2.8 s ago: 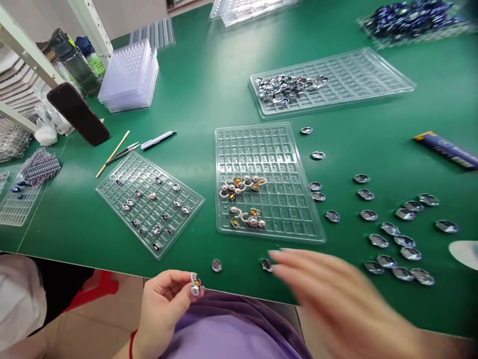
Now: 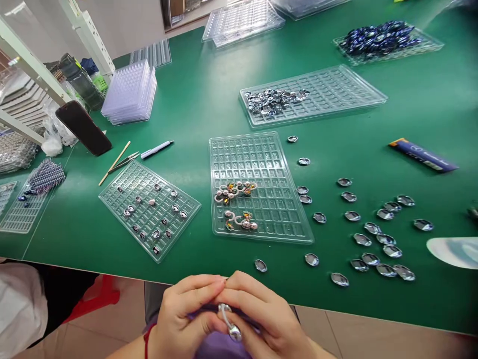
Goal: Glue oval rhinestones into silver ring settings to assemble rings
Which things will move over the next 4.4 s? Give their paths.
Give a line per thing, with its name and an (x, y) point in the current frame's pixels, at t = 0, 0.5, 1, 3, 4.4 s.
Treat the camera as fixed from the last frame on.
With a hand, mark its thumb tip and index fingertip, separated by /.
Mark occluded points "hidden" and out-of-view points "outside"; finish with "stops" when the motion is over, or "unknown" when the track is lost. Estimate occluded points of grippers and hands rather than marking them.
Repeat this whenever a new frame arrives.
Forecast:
silver open ring setting: (229, 323) (221, 314) (221, 305) hidden hidden
silver open ring setting: (243, 222) (243, 222) (243, 222) (243, 222) (237, 272)
small oval rhinestone: (223, 308) (221, 307) (217, 296) hidden hidden
left hand: (226, 327)/(227, 284) (225, 304)/(228, 326) (222, 297)/(227, 314) (159, 223)/(164, 221) (227, 270)/(227, 260)
right hand: (230, 312)/(215, 316) (232, 304)/(221, 305) (232, 295)/(232, 306) unknown

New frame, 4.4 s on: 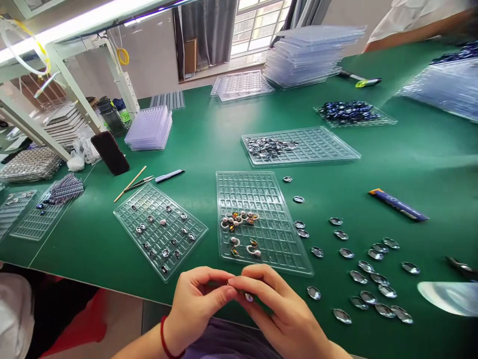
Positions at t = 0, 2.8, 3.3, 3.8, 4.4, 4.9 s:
silver open ring setting: (247, 295) (225, 294) (227, 306) (224, 311) (222, 314) (239, 321)
small dark rhinestone: hidden (211, 286) (213, 297) (212, 300) (219, 311) (232, 319)
left hand: (239, 290)/(238, 281) (219, 304)/(215, 281) (212, 300)/(213, 288) (216, 305)/(210, 294) (223, 314)/(214, 305) (234, 319)/(228, 313)
right hand: (245, 290)/(231, 286) (221, 293)/(217, 296) (226, 308)/(219, 309) (229, 308)/(217, 305) (226, 313)/(214, 315) (234, 326)/(228, 318)

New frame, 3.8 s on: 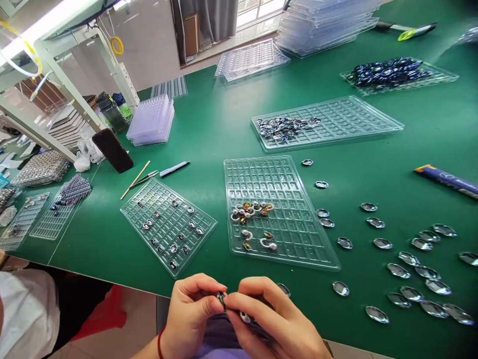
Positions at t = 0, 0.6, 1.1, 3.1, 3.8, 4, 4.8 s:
silver open ring setting: (235, 309) (233, 312) (252, 320) (268, 343) (257, 316) (259, 319) (255, 325)
small dark rhinestone: (221, 298) (229, 310) (243, 319) hidden (252, 302) (253, 305) (250, 305)
left hand: (225, 303)/(219, 291) (232, 314)/(223, 303) (244, 320)/(239, 311) (279, 356)/(286, 346) (251, 304)/(247, 293) (256, 311)/(251, 299) (255, 309)/(252, 299)
right hand: (239, 307)/(226, 304) (236, 312)/(223, 314) (245, 326)/(238, 318) unknown

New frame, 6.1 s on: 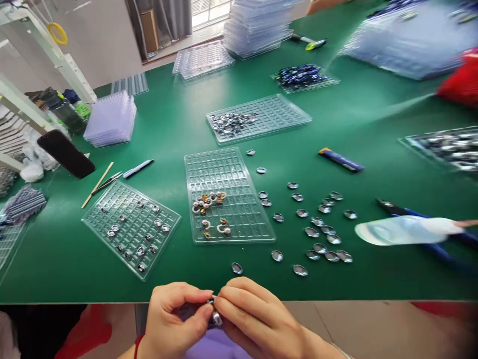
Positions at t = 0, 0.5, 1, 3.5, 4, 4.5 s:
silver open ring setting: (215, 313) (235, 299) (234, 282) hidden hidden hidden
left hand: (212, 306)/(217, 301) (237, 295)/(230, 282) (241, 281)/(230, 272) unknown
right hand: (226, 310)/(214, 316) (267, 287)/(257, 282) (287, 253)/(275, 251) (324, 180)/(309, 177) (302, 174)/(287, 167) (248, 167)/(248, 167)

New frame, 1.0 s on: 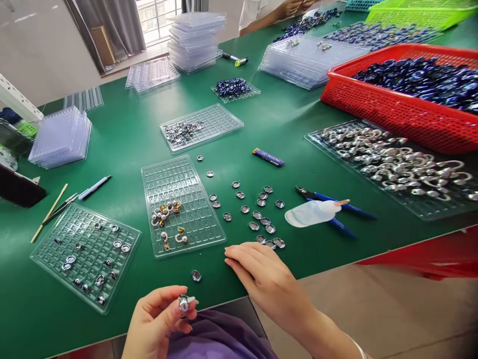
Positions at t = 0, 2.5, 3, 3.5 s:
right hand: (233, 258)/(224, 258) (254, 184)/(244, 183) (238, 181)/(226, 176) (199, 177)/(200, 177)

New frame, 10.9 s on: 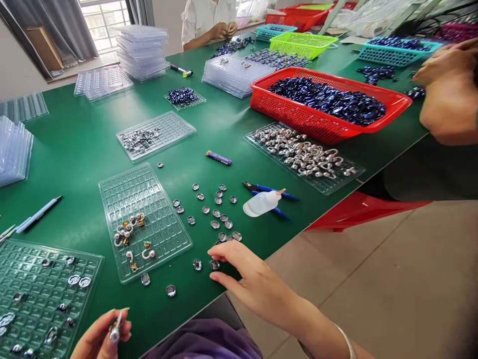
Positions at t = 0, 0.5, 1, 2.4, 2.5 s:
silver open ring setting: hidden hidden (123, 331) (128, 336) (131, 336)
large gray oval rhinestone: (171, 290) (171, 290) (171, 290) (170, 305) (170, 311)
right hand: (218, 268)/(210, 260) (203, 270)/(195, 266) (206, 269)/(196, 267) (179, 305)/(168, 309) (178, 311)/(167, 316)

